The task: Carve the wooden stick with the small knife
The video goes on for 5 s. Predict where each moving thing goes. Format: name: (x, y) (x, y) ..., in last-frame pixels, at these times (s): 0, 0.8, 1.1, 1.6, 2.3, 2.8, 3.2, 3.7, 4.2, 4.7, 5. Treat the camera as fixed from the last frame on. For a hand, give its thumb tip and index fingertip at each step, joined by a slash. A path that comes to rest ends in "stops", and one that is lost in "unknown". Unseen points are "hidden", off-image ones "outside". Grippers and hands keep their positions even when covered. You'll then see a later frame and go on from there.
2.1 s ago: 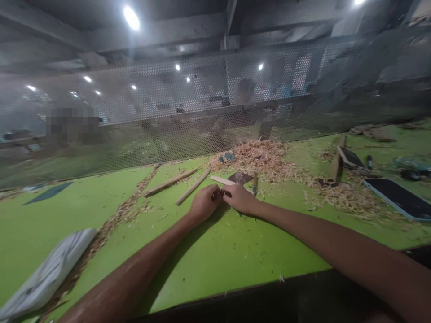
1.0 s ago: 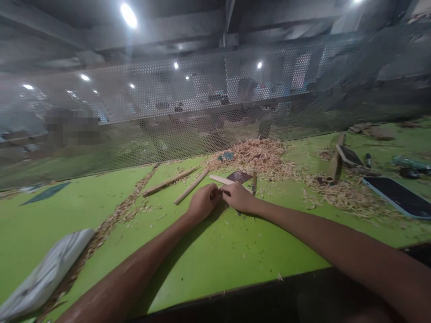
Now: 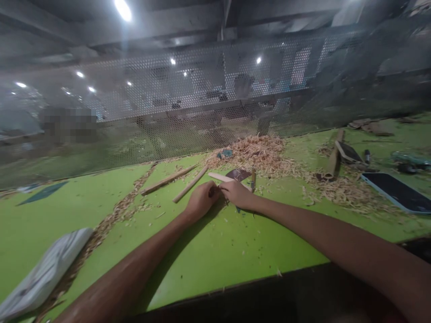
right hand: (221, 189)/(220, 196) (223, 187)/(221, 191) (231, 175)/(228, 179) (266, 145)/(263, 152) (254, 157)/(254, 159) (248, 144)/(253, 148) (252, 148)/(255, 146) (253, 151)/(253, 151) (261, 164)/(262, 165) (259, 147)/(259, 145) (258, 133)/(261, 131)

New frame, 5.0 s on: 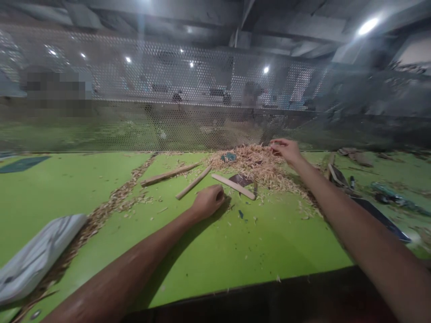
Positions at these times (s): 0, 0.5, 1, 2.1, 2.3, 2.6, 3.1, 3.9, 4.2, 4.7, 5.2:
left hand: (222, 196)/(221, 200) (222, 196)/(221, 200) (225, 190)/(224, 194) (220, 184)/(217, 189) (220, 186)/(218, 191) (228, 192)/(226, 196) (228, 186)/(224, 192) (220, 185)/(216, 188) (217, 186)/(217, 188) stops
right hand: (266, 145)/(269, 143) (256, 157)/(258, 156) (238, 153)/(232, 157) (227, 183)/(228, 188) (230, 177)/(231, 183) (225, 180)/(226, 185) (227, 182)/(221, 184) (226, 185)/(224, 188) (228, 185)/(225, 188) (228, 189)/(224, 192) (228, 187)/(223, 188)

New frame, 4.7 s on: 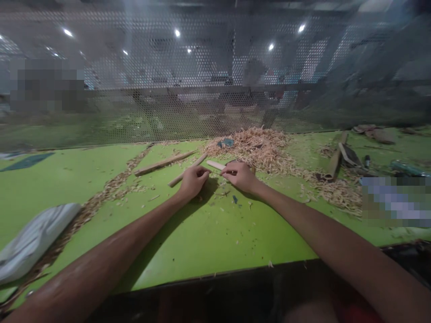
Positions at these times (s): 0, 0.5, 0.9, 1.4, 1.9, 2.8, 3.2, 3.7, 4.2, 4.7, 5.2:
left hand: (209, 172)/(211, 175) (208, 173)/(211, 175) (208, 175)/(210, 177) (209, 175)/(211, 177) (209, 176)/(210, 178) (208, 176)/(208, 179) (208, 176)/(208, 179) (208, 176)/(209, 179) (212, 181)/(212, 183) stops

